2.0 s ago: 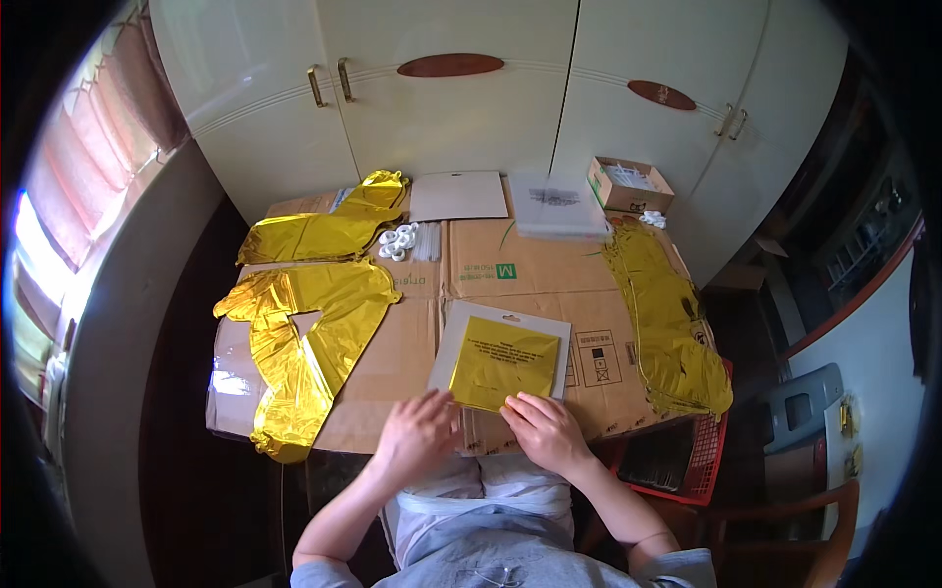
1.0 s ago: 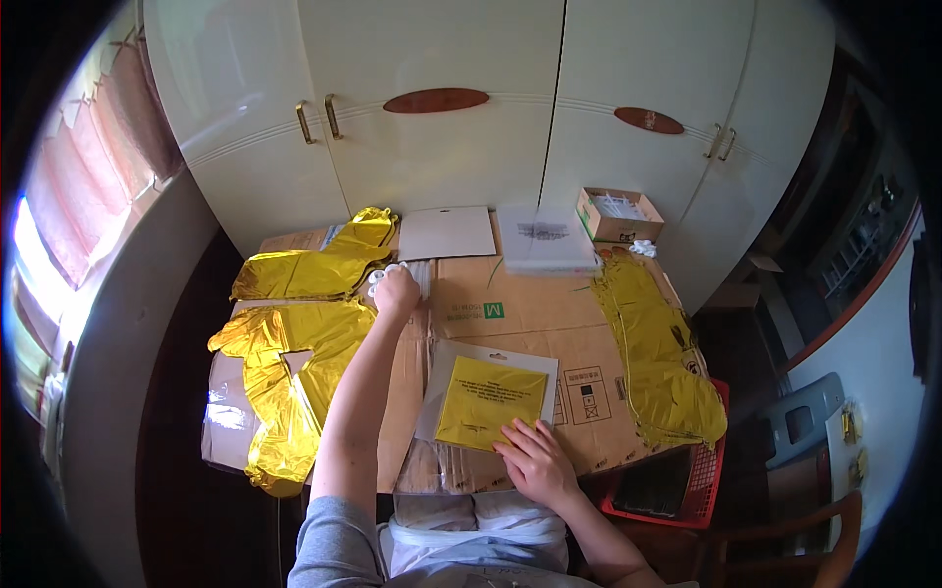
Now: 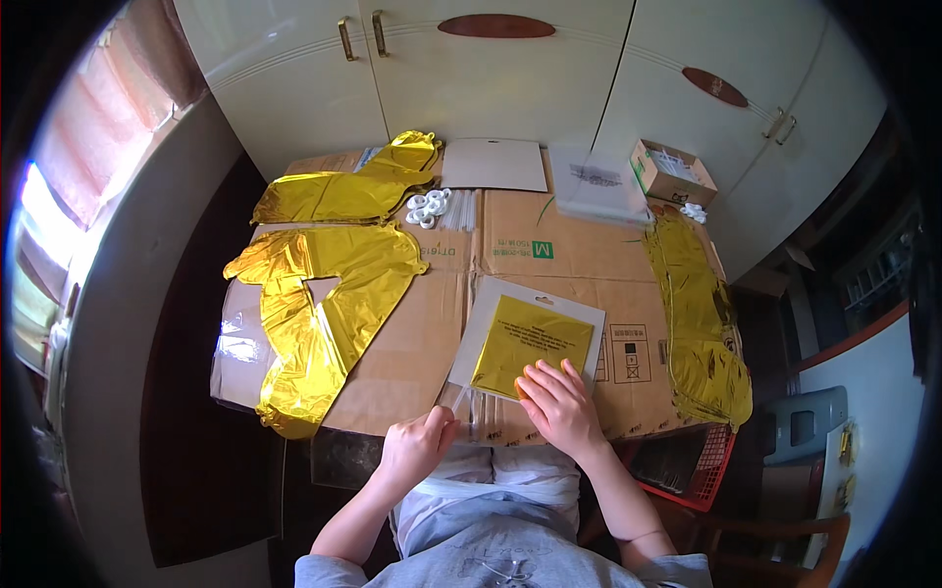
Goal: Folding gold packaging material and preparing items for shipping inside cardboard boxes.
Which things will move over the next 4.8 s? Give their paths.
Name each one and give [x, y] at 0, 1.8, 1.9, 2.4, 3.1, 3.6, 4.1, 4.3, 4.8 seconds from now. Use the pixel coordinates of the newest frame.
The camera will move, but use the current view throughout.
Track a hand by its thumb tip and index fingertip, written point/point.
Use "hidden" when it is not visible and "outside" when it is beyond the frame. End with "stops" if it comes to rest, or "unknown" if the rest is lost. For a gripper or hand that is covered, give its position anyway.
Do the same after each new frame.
clear packet with gold foil balloon and backing card: [530, 344] [545, 347] [545, 347] [545, 349] [545, 352] [545, 349] [554, 360] stops
clear plastic straw: [458, 401] [491, 364] [492, 364] [492, 368] [494, 366] [496, 364] hidden hidden hidden
left hand: [455, 424]/[444, 422] [487, 404]/[489, 389] [487, 404]/[488, 390] [485, 405]/[487, 391] [466, 404]/[480, 387] [472, 403]/[481, 387] [489, 442]/[507, 421] [490, 444]/[506, 421] [488, 443]/[499, 430]
right hand: [523, 403]/[521, 381] [506, 382]/[504, 344] [506, 383]/[503, 345] [501, 381]/[492, 344] [486, 425]/[488, 415] [494, 417]/[494, 412] [521, 445]/[526, 438] [521, 455]/[529, 449] [512, 451]/[514, 444]

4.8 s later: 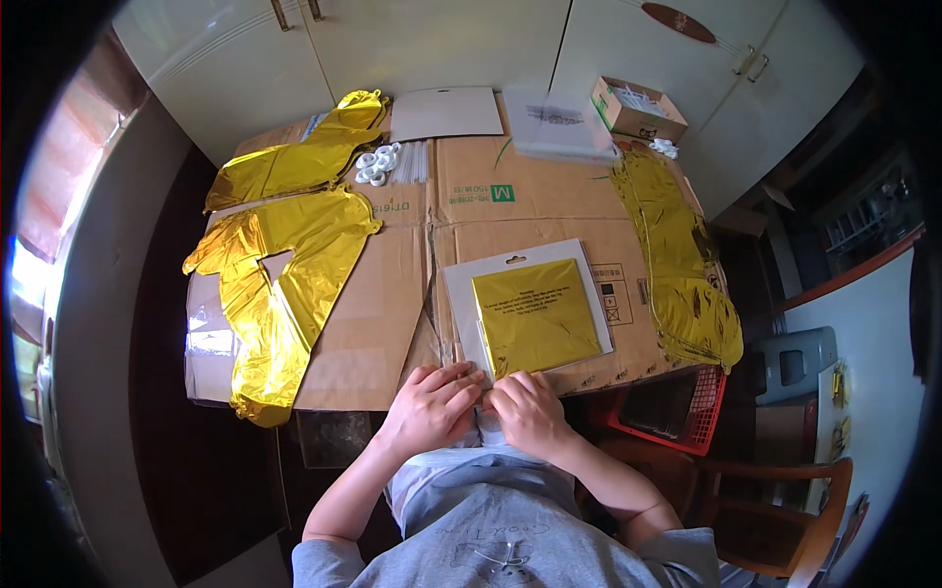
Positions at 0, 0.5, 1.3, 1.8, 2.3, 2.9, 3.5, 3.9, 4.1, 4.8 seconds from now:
clear packet with gold foil balloon and backing card: [530, 312] [529, 312] [532, 328] [526, 333] [525, 332] [526, 331] [527, 328] [525, 326] [529, 328] [520, 329]
left hand: [466, 405]/[476, 390] [471, 404]/[475, 390] [474, 405]/[474, 394] [468, 405]/[470, 396] [459, 397]/[460, 402] [458, 382]/[456, 394] [514, 416]/[526, 383] [502, 417]/[496, 372] [486, 419]/[469, 374] [341, 435]/[337, 427]
right hand: [493, 411]/[494, 403] [492, 414]/[496, 403] [741, 388]/[734, 387] [592, 401]/[598, 381] [589, 385]/[599, 380] [590, 375]/[599, 384] [551, 411]/[541, 385] [598, 401]/[592, 367] [608, 406]/[607, 377] [520, 399]/[532, 336]

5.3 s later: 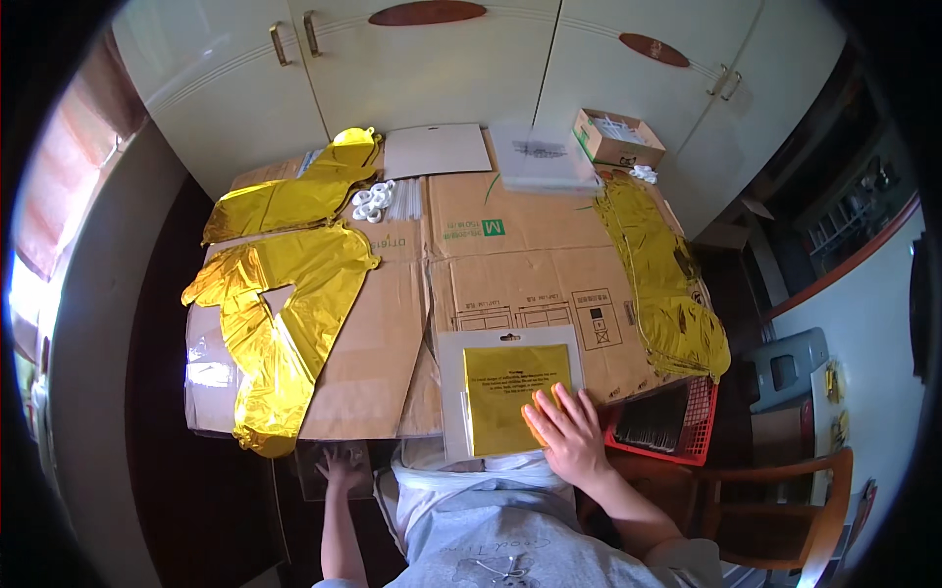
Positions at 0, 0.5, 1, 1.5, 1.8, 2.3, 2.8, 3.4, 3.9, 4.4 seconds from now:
clear packet with gold foil balloon and backing card: [514, 392] [572, 346] [494, 381] [483, 403] [487, 413] [497, 359] [502, 361] [502, 362] [495, 364] [505, 378]
left hand: [361, 459]/[350, 449] [330, 449]/[324, 442] [359, 470]/[350, 459] [433, 450]/[440, 444] [441, 466]/[439, 463] [443, 397]/[428, 373] [448, 397]/[433, 378] [448, 413]/[430, 366] [444, 381]/[442, 375] [429, 383]/[454, 374]
right hand: [547, 435]/[527, 407] [554, 408]/[554, 389] [533, 419]/[510, 407] [517, 458]/[499, 438] [566, 438]/[594, 391] [571, 364]/[574, 340] [561, 371]/[574, 336] [563, 379]/[573, 326] [550, 363]/[551, 347] [589, 347]/[579, 329]

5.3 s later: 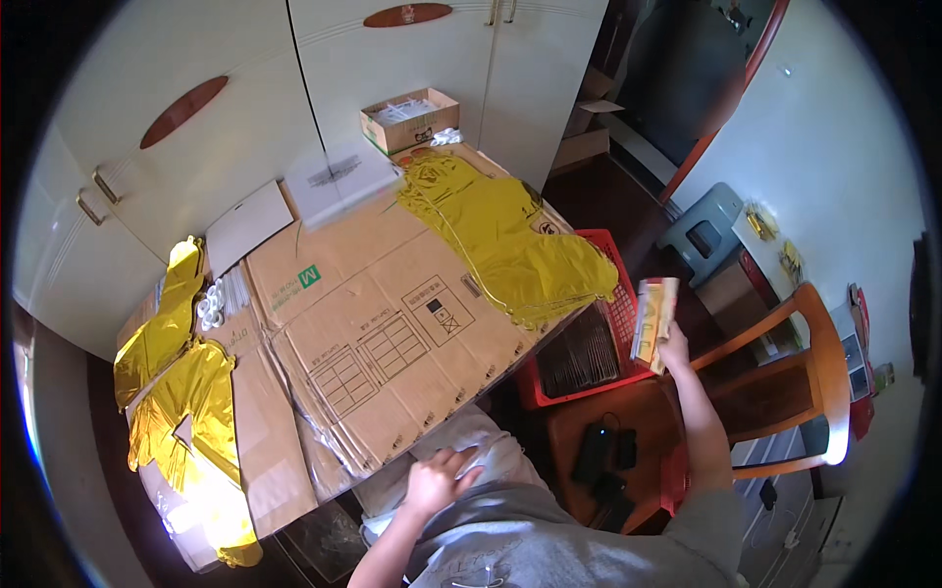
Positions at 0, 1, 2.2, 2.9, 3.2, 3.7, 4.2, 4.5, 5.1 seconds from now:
clear packet with gold foil balloon and backing card: [653, 323] [615, 349] hidden hidden hidden hidden hidden hidden hidden
gold foil letter A balloon: [191, 437] [191, 437] [191, 437] [191, 437] [191, 437] [191, 442] [187, 446] [190, 476] [120, 573]
left hand: [481, 471]/[471, 452] [423, 487]/[420, 479] [282, 551]/[288, 540] [257, 570]/[255, 564] [202, 539]/[183, 529] [251, 419]/[215, 398] [203, 418]/[203, 417] [148, 450]/[156, 449] unknown
right hand: [660, 337]/[663, 317] [617, 356]/[621, 337] [519, 424]/[508, 412] [255, 404]/[230, 399] [235, 391]/[231, 351] [219, 400]/[217, 388] [213, 380]/[198, 350] [237, 398]/[228, 365] [233, 403]/[222, 367]

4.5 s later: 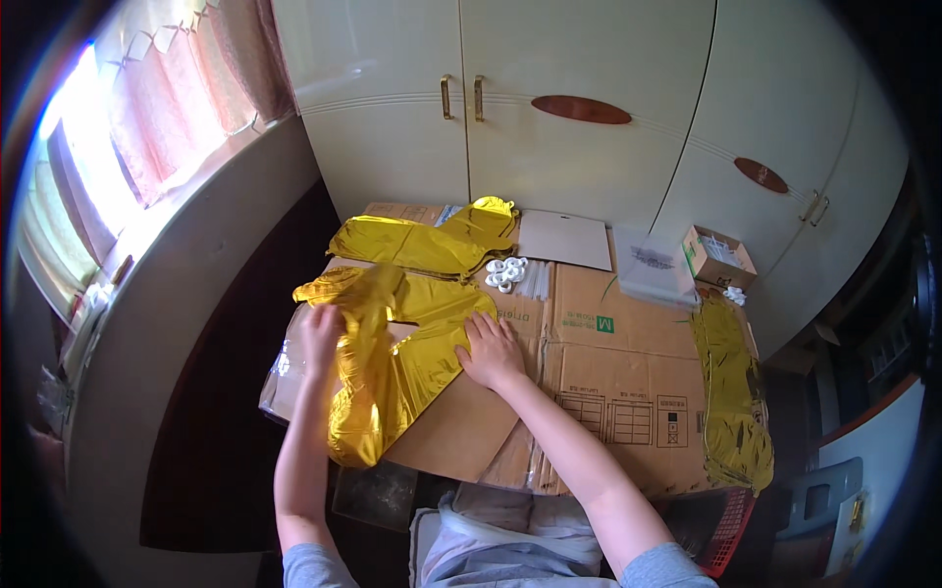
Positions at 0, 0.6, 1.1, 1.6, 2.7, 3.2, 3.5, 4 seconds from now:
gold foil letter A balloon: [361, 360] [176, 333] [321, 399] [578, 406] [626, 373] stops
gold foil letter L balloon: [732, 391] [732, 391] [732, 391] [732, 391] [732, 391] [726, 388] [729, 396] [764, 371]
left hand: [334, 305]/[341, 311] [120, 353]/[126, 343] [427, 400]/[421, 387] [521, 401]/[521, 364] [527, 407]/[539, 365] [673, 425]/[685, 407] [705, 415]/[711, 401] [709, 422]/[724, 386]
right hand: [458, 348]/[470, 318] [452, 348]/[464, 316] [453, 388]/[425, 387] [612, 342]/[609, 339] [705, 429]/[718, 398] [716, 415]/[713, 410] [738, 404]/[727, 409] [815, 364]/[802, 358]

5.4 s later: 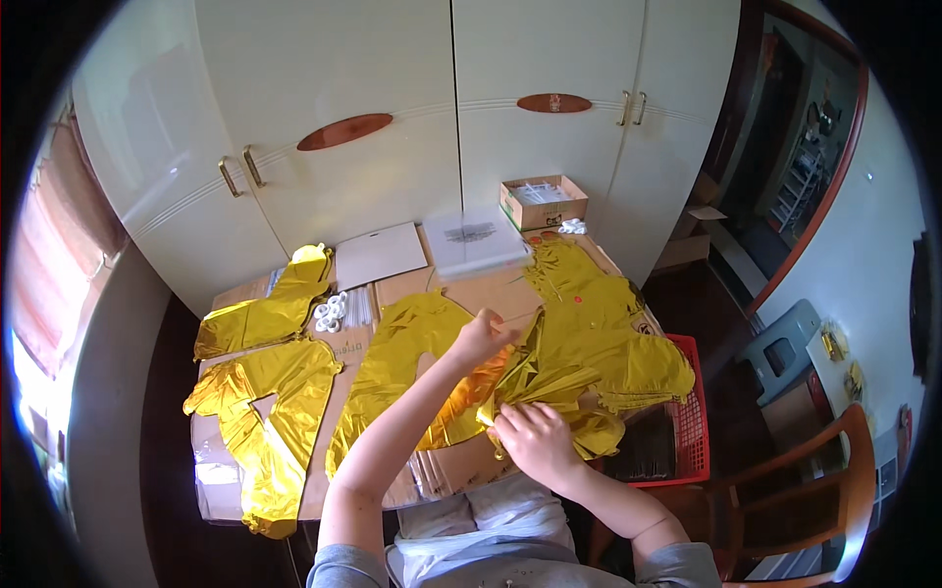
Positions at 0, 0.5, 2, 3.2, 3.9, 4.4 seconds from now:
gold foil letter L balloon: [556, 367] [503, 371] [468, 395] [469, 378] stops
left hand: [516, 332]/[499, 320] [451, 318]/[442, 287] unknown
right hand: [493, 431]/[504, 421] [465, 446]/[476, 434] [513, 413]/[517, 371] [358, 356]/[348, 336] [305, 329]/[310, 330] [295, 321]/[299, 317]

